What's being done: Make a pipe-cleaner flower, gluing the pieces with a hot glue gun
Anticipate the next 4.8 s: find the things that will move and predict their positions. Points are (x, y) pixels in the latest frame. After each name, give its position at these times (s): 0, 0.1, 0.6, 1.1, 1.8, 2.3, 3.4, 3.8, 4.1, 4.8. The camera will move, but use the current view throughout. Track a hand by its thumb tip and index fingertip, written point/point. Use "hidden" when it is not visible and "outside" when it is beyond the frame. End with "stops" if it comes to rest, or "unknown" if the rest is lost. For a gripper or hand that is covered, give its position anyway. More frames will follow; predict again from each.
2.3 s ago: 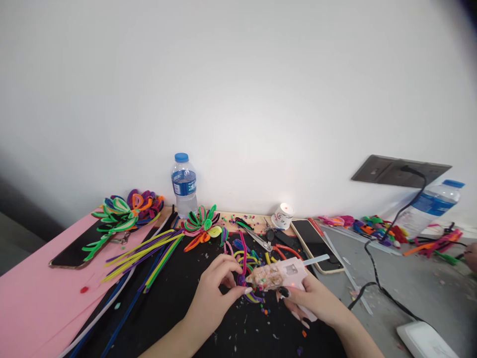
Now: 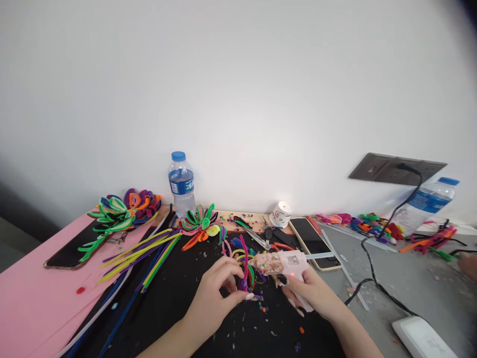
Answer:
pink hot glue gun: (289, 265) (291, 262) (337, 237) (361, 251) (363, 256) stops
magenta and purple pipe-cleaner coil: (244, 283) (244, 283) (244, 283) (245, 284) (249, 295) (244, 285) (252, 280) (253, 278) (257, 275) (250, 285)
left hand: (246, 291)/(245, 284) (246, 291)/(245, 284) (247, 292)/(245, 284) (247, 292)/(246, 285) (248, 306)/(253, 300) (244, 292)/(244, 288) (248, 279)/(246, 262) (241, 267)/(241, 264) (237, 264)/(237, 264) (254, 292)/(253, 274)
right hand: (280, 274)/(281, 279) (281, 271)/(283, 277) (335, 247)/(335, 244) (353, 252)/(361, 248) (264, 275)/(264, 284) (262, 280)/(265, 285) (274, 264)/(279, 271) (276, 263)/(280, 268) (280, 259)/(281, 262) (272, 267)/(276, 273)

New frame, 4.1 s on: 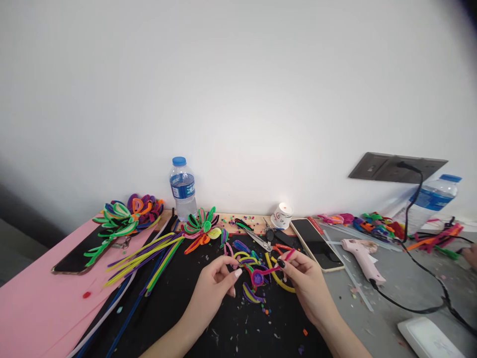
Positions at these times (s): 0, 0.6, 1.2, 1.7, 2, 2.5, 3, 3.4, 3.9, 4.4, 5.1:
magenta and purple pipe-cleaner coil: (258, 277) (251, 288) (247, 282) (246, 279) (247, 280) (245, 279) (245, 278) (247, 283) (245, 284) stops
left hand: (238, 266)/(239, 267) (255, 295)/(254, 276) (249, 284)/(248, 274) (250, 281)/(248, 273) (252, 285)/(249, 275) (250, 280)/(245, 274) (247, 279)/(245, 273) (253, 291)/(245, 279) (253, 292)/(246, 278) (254, 295)/(244, 283) (248, 291)/(242, 273)
right hand: (280, 261)/(282, 264) (273, 269)/(277, 275) (268, 274)/(272, 278) (264, 281)/(269, 286) (267, 279)/(271, 284) (264, 281)/(270, 286) (262, 284)/(265, 285) (269, 276)/(271, 278) (264, 289)/(267, 291) (261, 293)/(267, 295) (261, 287)/(265, 289)

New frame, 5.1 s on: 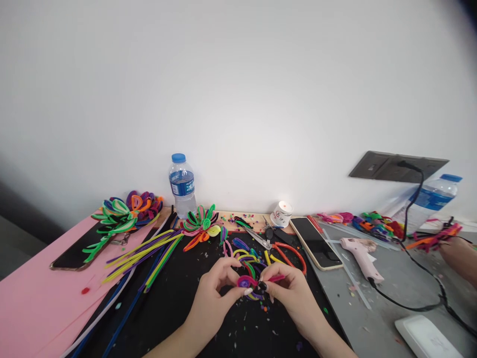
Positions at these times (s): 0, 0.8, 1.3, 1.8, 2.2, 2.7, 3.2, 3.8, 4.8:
magenta and purple pipe-cleaner coil: (245, 283) (243, 275) (247, 278) (251, 283) (253, 291) (257, 304) (259, 312) stops
left hand: (247, 288)/(241, 270) (239, 267)/(243, 269) (246, 276)/(246, 273) (250, 283)/(251, 281) (254, 290)/(251, 289) (260, 304)/(256, 303) (260, 315)/(257, 307) (259, 317)/(247, 292) (261, 316)/(245, 290)
right hand: (260, 284)/(264, 286) (270, 283)/(259, 285) (267, 279)/(264, 278) (269, 281)/(267, 280) (270, 283)/(268, 281) (264, 285)/(267, 286) (259, 291)/(263, 292) (255, 294)/(260, 295) (252, 299)/(257, 297)

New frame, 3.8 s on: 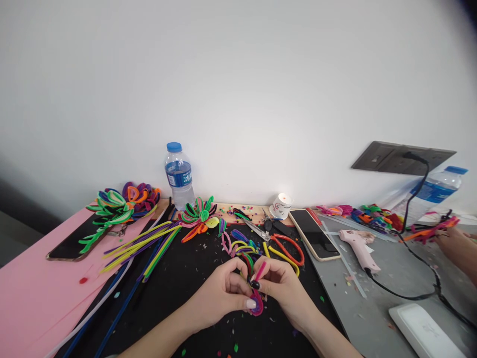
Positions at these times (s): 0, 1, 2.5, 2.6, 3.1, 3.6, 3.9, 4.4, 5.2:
magenta and purple pipe-cleaner coil: (256, 304) (256, 306) (255, 302) (255, 303) (254, 300) (252, 294) stops
left hand: (257, 307)/(245, 282) (258, 306)/(243, 281) (256, 306)/(250, 270) (257, 305)/(249, 273) (258, 302)/(243, 279) (253, 297)/(239, 275) stops
right hand: (253, 285)/(258, 286) (250, 290)/(255, 288) (249, 289)/(250, 284) (249, 288)/(249, 284) (249, 286)/(250, 285) (259, 272)/(256, 281) (259, 271)/(251, 285) (259, 276)/(249, 289) (255, 276)/(254, 281)

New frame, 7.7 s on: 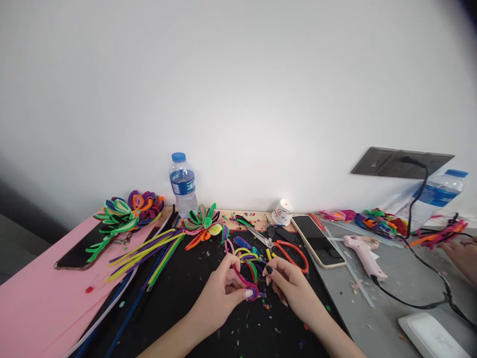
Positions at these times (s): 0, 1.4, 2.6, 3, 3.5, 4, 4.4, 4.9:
magenta and purple pipe-cleaner coil: (252, 291) (252, 292) (252, 292) (253, 294) (257, 303) (258, 305) (258, 291) (256, 266)
left hand: (251, 292)/(239, 277) (250, 293)/(239, 281) (251, 293)/(239, 285) (250, 295)/(239, 285) (256, 304)/(248, 293) (256, 307)/(259, 286) (251, 292)/(256, 295) (249, 283)/(253, 285)
right hand: (267, 267)/(270, 280) (270, 267)/(271, 280) (270, 263)/(271, 277) (270, 264)/(271, 278) (262, 290)/(260, 290) (262, 289)/(266, 296) (264, 277)/(268, 282) (271, 266)/(271, 268)

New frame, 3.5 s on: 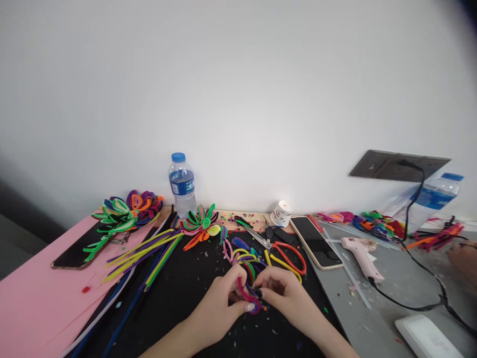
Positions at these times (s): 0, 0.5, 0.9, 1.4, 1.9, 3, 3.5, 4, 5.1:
magenta and purple pipe-cleaner coil: (254, 304) (256, 306) (256, 292) (254, 268) (249, 274) (249, 281) (250, 285) (247, 279) (256, 301)
left hand: (254, 305)/(246, 294) (253, 309)/(257, 288) (249, 293)/(254, 296) (247, 284)/(251, 286) (248, 278)/(245, 267) (249, 283)/(245, 269) (253, 288)/(248, 276) (246, 282)/(245, 272) (256, 302)/(257, 301)
right hand: (260, 291)/(258, 291) (260, 291)/(263, 297) (262, 278)/(266, 283) (269, 267)/(269, 269) (265, 278)/(263, 275) (266, 276)/(263, 278) (269, 270)/(266, 276) (266, 272)/(264, 279) (269, 270)/(271, 284)

